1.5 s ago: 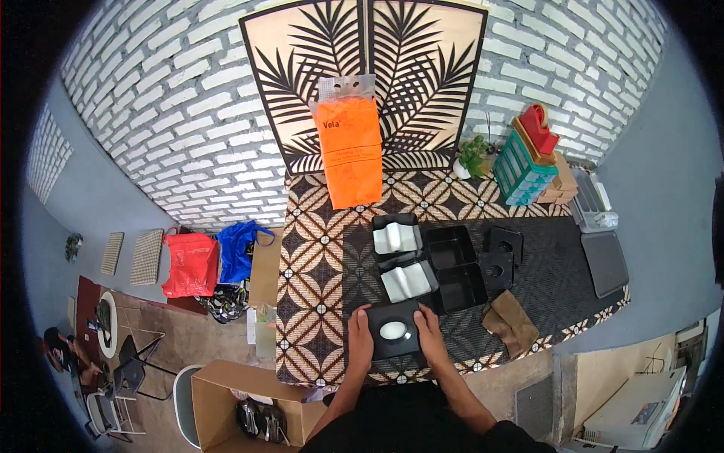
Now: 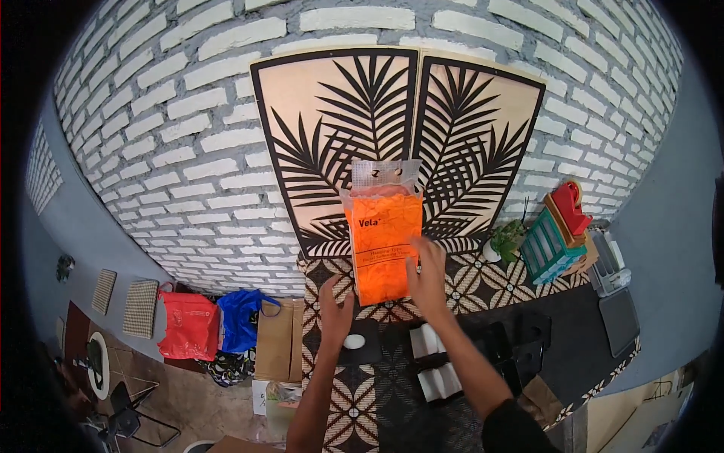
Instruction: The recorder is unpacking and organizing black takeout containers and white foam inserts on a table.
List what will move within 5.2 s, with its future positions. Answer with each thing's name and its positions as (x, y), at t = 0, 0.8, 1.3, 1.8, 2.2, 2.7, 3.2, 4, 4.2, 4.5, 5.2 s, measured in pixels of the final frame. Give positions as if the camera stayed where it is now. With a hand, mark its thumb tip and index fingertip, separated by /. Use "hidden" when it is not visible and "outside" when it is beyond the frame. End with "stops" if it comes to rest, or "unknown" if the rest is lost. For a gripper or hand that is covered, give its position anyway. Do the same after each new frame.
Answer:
orange Vela tissue bag: (384, 240) (406, 285) (404, 286) (406, 289) (406, 293) (408, 293) (409, 293) (411, 293) (410, 293) (410, 290) (399, 275)
left hand: (353, 296)/(337, 276) (391, 316)/(370, 273) (394, 314)/(370, 274) (393, 315)/(368, 275) (392, 316)/(369, 274) (393, 317)/(369, 274) (393, 318)/(370, 274) (393, 319)/(371, 274) (394, 319)/(370, 274) (394, 315)/(369, 272) (390, 309)/(367, 268)
right hand: (410, 261)/(411, 243) (424, 304)/(413, 295) (402, 293)/(395, 279) (411, 299)/(407, 289) (409, 309)/(404, 303) (408, 303)/(404, 300) (411, 312)/(408, 306) (412, 309)/(406, 302) (410, 307)/(405, 300) (412, 306)/(406, 299) (408, 295)/(393, 268)

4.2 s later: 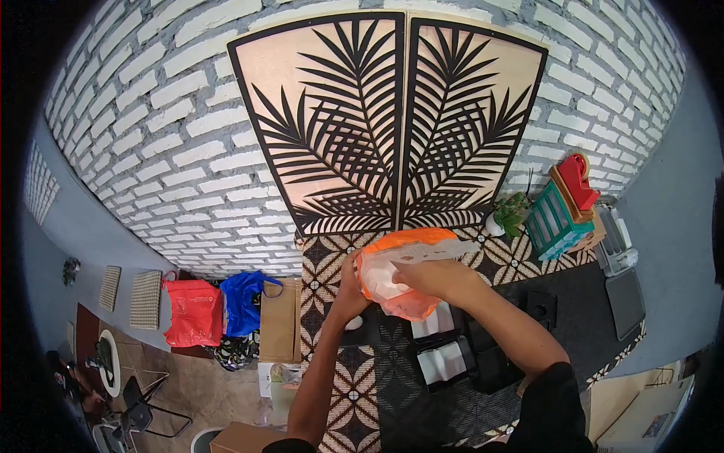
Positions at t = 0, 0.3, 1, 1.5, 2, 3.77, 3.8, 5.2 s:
orange Vela tissue bag: (404, 270) (404, 266) (393, 250) (388, 239) (380, 214) stops
stack of white tissues: (385, 280) (384, 276) (381, 261) (392, 176) (438, 243) (469, 374) (471, 373) (426, 382)
black box base with pale insert: (443, 361) (443, 361) (443, 361) (443, 361) (443, 361) (437, 366) (437, 367) (447, 433)
left hand: (389, 296)/(363, 250) (390, 293)/(363, 248) (386, 286)/(361, 243) (377, 252)/(355, 218) (336, 269)/(335, 252) (412, 363)/(397, 344) (411, 364)/(398, 345) (425, 412)/(433, 376)
right hand: (403, 285)/(399, 277) (406, 283)/(401, 276) (399, 272)/(383, 243) (399, 180)/(403, 153) (458, 226)/(441, 206) (506, 385)/(490, 376) (508, 384)/(493, 376) (447, 385)/(436, 378)

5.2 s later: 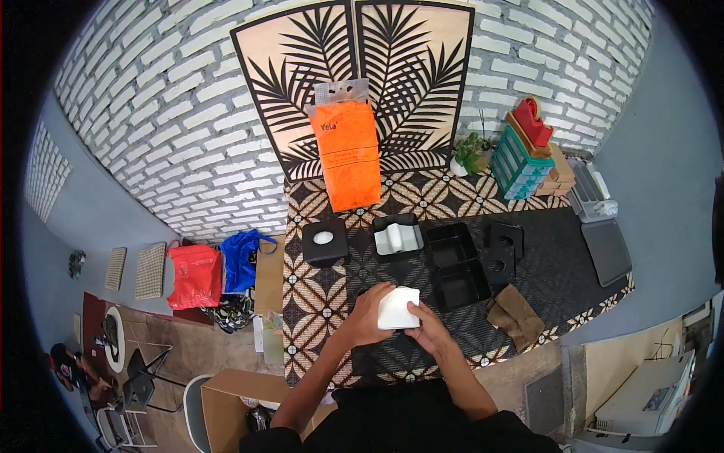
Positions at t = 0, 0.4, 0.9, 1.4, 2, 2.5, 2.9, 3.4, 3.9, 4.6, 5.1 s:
stack of white tissues: (397, 308) (397, 311) (395, 318) (381, 311) (374, 326) (382, 342) (390, 345) (390, 320) (373, 318) stops
left hand: (392, 330)/(394, 286) (388, 336)/(396, 295) (378, 338)/(368, 296) (354, 333)/(371, 308) (360, 322)/(358, 307) (341, 349)/(367, 325) (358, 346)/(363, 332) (368, 314)/(366, 309) (360, 314)/(348, 311) (376, 309)/(363, 304) (373, 312)/(364, 306)
right hand: (411, 301)/(402, 298) (408, 305)/(402, 306) (420, 324)/(421, 310) (409, 322)/(409, 307) (385, 341)/(391, 317) (392, 353)/(396, 341) (396, 346)/(397, 337) (401, 316)/(399, 295) (400, 316)/(408, 310) (389, 335)/(390, 307) (379, 339)/(376, 306)

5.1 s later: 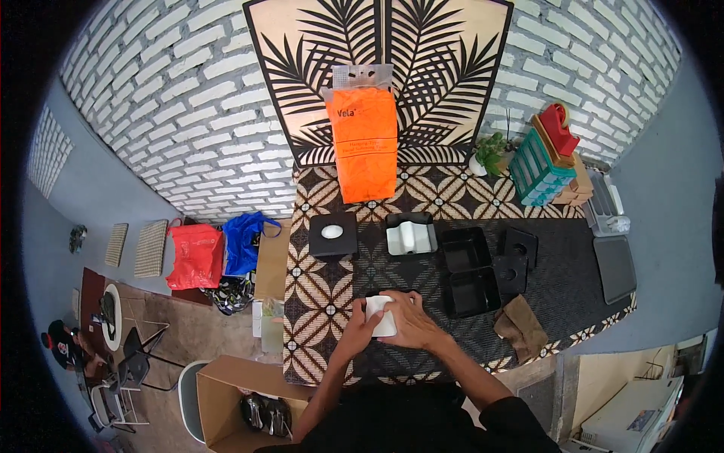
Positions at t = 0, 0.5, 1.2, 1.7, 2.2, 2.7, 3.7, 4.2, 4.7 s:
stack of white tissues: (382, 315) (383, 315) (383, 316) (382, 315) (382, 314) (389, 316) (391, 315) (398, 315) (413, 320)
left hand: (379, 312)/(371, 305) (380, 313)/(370, 302) (366, 320)/(365, 307) (368, 319)/(367, 307) (373, 323)/(369, 309) (373, 322)/(369, 303) (371, 327)/(368, 300) (377, 333)/(375, 303) (387, 337)/(384, 310)
right hand: (384, 340)/(384, 307) (385, 339)/(381, 308) (386, 337)/(379, 309) (388, 335)/(374, 305) (382, 337)/(378, 309) (395, 321)/(393, 303) (416, 318)/(418, 303) (423, 322)/(422, 307) (518, 285)/(526, 278)

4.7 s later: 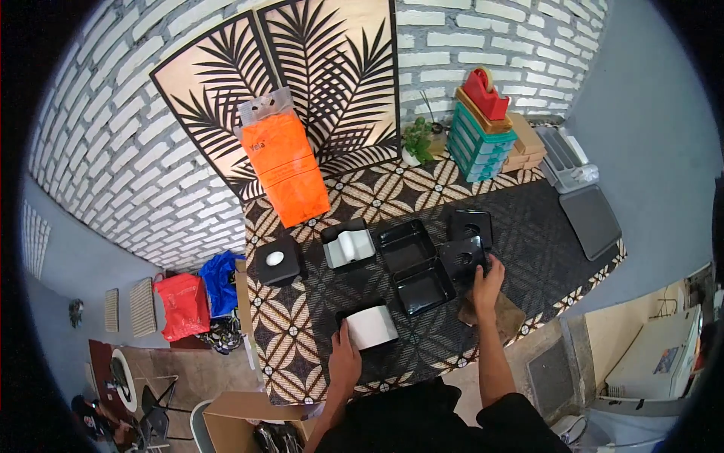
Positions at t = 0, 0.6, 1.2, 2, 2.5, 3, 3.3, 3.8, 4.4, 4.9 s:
stack of white tissues: (371, 327) (371, 327) (371, 327) (371, 327) (371, 327) (368, 326) (362, 330) (356, 328) (334, 307) (313, 297)
black box base with pale insert: (366, 326) (366, 326) (380, 325) (379, 327) (376, 327) (372, 325) (363, 328) (358, 328) (336, 308) (317, 301)
black lid with oval hole: (463, 257) (466, 269) (369, 324) (368, 325) (367, 326) (367, 326) (361, 329) (356, 328) (333, 305) (312, 297)
left hand: (353, 346)/(343, 321) (344, 338)/(339, 321) (353, 327)/(337, 310) (349, 326)/(337, 313) (347, 325)/(336, 312) (340, 321)/(338, 313) (330, 320)/(333, 314) (324, 317)/(327, 312) (312, 301)/(305, 297) (283, 279)/(269, 258)
right hand: (480, 266)/(487, 257) (493, 266)/(491, 258) (392, 322)/(397, 303) (391, 319)/(396, 304) (392, 318)/(396, 302) (392, 316)/(396, 310) (387, 313)/(389, 308) (380, 314)/(385, 308) (339, 309)/(361, 296) (325, 295)/(347, 285)

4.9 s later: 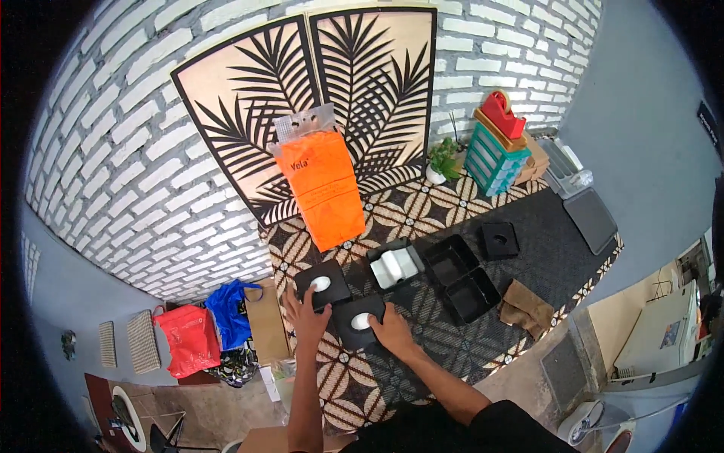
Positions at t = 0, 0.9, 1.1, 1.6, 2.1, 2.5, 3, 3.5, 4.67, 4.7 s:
black tissue box with oval opening: (322, 287) (315, 271) (315, 271) (315, 271) (317, 286) (289, 237) (280, 229) stops
orange Vela tissue bag: (320, 185) (322, 184) (333, 178) (395, 168) (394, 160) stops
stack of white tissues: (362, 322) (359, 323) (359, 323) (359, 323) (359, 323) (359, 323) (359, 323) (359, 323) (321, 214) (322, 213)
black box base with pale insert: (361, 325) (359, 326) (359, 326) (359, 326) (359, 326) (359, 326) (359, 326) (359, 326) (321, 219) (322, 219)
black lid with oval hole: (361, 322) (359, 324) (359, 324) (359, 324) (359, 324) (359, 324) (359, 324) (359, 324) (321, 215) (322, 215)
left hand: (321, 307)/(306, 287) (313, 211)/(301, 208) (312, 205)/(312, 210) (365, 199)/(365, 198) (306, 308)/(296, 304) (286, 259)/(276, 255) (271, 241)/(266, 239) (307, 305)/(300, 296) (284, 241)/(266, 244) (285, 241)/(267, 244)
right hand: (371, 318)/(389, 305) (356, 188)/(359, 186) (374, 185)/(374, 189) (430, 174)/(429, 175) (335, 287)/(347, 263) (303, 243)/(317, 224) (290, 228)/(305, 219) (351, 279)/(352, 264) (330, 212)/(341, 196) (330, 212)/(341, 195)

